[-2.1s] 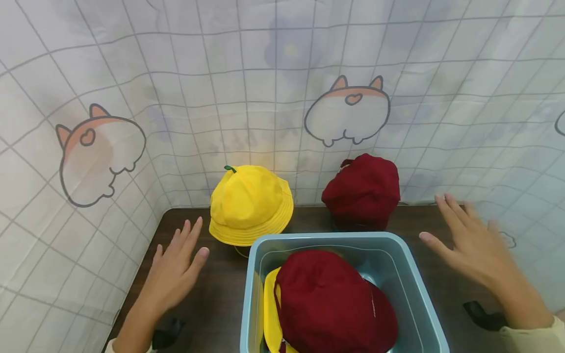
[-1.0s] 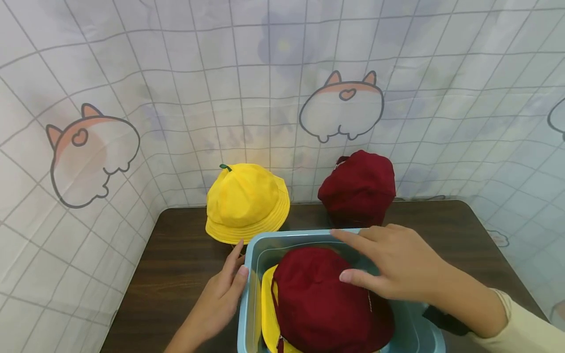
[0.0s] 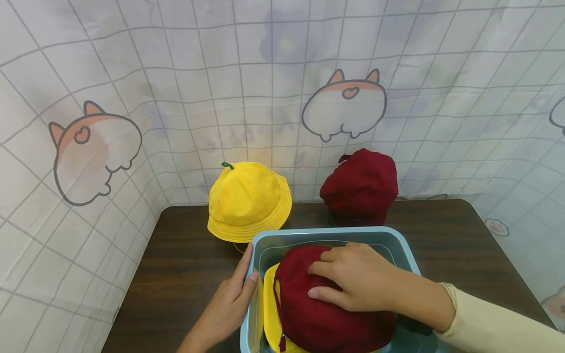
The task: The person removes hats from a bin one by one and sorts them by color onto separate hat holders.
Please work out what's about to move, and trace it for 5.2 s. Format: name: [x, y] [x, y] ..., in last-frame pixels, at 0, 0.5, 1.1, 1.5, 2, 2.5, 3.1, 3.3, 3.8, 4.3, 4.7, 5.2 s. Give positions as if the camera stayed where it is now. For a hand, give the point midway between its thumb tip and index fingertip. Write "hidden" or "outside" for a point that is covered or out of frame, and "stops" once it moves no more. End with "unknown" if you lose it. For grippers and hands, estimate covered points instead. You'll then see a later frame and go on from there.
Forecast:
dark red baseball cap: [321, 307] [322, 305] [325, 302] [327, 298] [332, 273] [346, 242] [364, 200] [368, 184] [373, 151] [366, 149] [367, 159] [371, 172]
right hand: [308, 280] [314, 281] [319, 272] [323, 263] [340, 235] [359, 200] [381, 149] [386, 134] [387, 97] [373, 98] [368, 113] [375, 125]

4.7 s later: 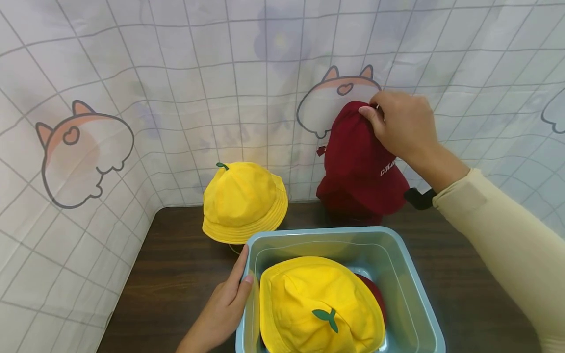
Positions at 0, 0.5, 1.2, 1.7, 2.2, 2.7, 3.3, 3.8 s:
dark red baseball cap: [363, 159] [367, 172] [365, 178] [362, 182] stops
left hand: [250, 256] [250, 256] [251, 254] [251, 255] [251, 255] [252, 254] [252, 254] [261, 238]
right hand: [364, 112] [371, 124] [376, 137] [376, 147] [375, 152] [375, 157] [377, 159] [411, 162]

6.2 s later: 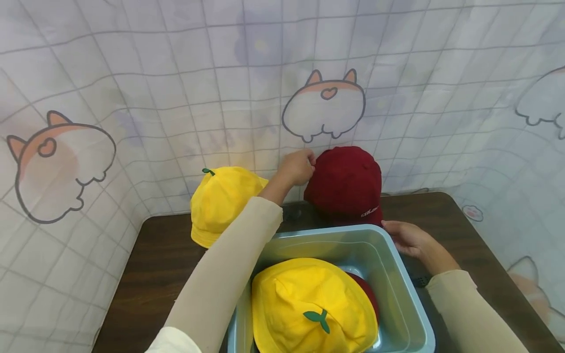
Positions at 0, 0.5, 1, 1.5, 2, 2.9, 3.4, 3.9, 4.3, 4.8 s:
yellow bucket hat with green sprout: [312, 308] [312, 308] [312, 308] [312, 308] [312, 308] [304, 308] [307, 307] [307, 301] [310, 287] [296, 245]
left hand: [311, 167] [297, 165] [249, 222] [246, 250] [247, 262] stops
right hand: [375, 220] [403, 183] [355, 208] [310, 277] [304, 307] [314, 306] [312, 296] [314, 280] [316, 251] [301, 207]

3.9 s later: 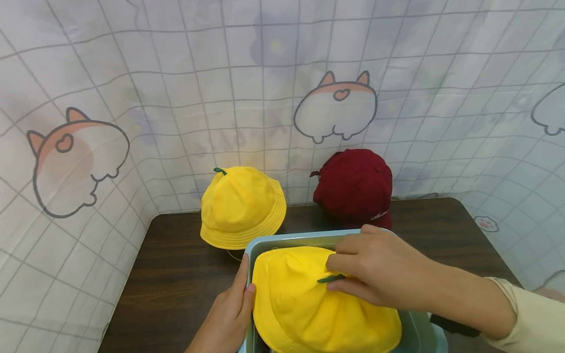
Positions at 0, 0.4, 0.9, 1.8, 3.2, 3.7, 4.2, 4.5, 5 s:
yellow bucket hat with green sprout: [321, 301] [325, 286] [313, 244] [255, 169] [227, 193] [233, 201] stops
left hand: [253, 263] [253, 262] [256, 263] [254, 263] [254, 264] [253, 264] [253, 263] [242, 254] [183, 211]
right hand: [328, 280] [331, 251] [317, 206] [262, 126] [223, 156] [228, 164] [233, 151] [256, 144] [284, 181]

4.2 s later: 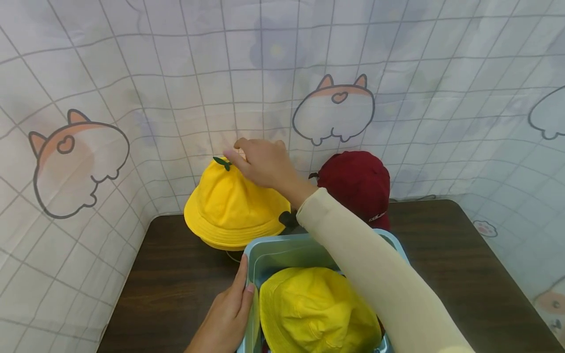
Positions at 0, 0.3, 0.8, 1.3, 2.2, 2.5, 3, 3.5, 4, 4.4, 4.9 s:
left hand: [252, 263] [242, 254] [183, 212] [191, 209] [193, 212] [196, 216] [203, 218] [197, 214] [189, 202] [228, 233] [247, 254]
right hand: [233, 153] [255, 145] [283, 182] [285, 203] [286, 214] [288, 218] [289, 222] [287, 218] [294, 191] [303, 213] [319, 273]

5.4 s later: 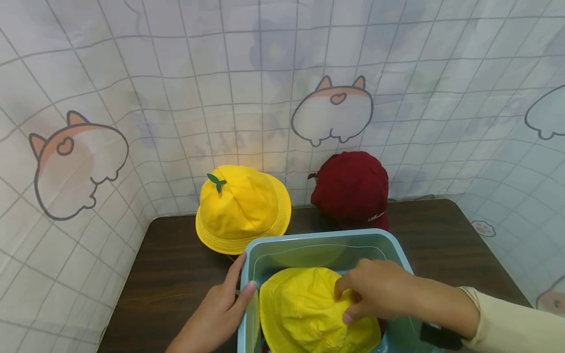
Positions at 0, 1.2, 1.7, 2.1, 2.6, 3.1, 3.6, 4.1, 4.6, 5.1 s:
plain lemon-yellow bucket hat: [318, 311] [330, 308] [345, 294] [340, 282] [301, 204] [267, 187] [243, 180] [239, 184] [237, 195] [235, 199]
right hand: [335, 306] [349, 288] [352, 261] [343, 234] [324, 161] [280, 133] [255, 137] [246, 146] [242, 158] [243, 162]

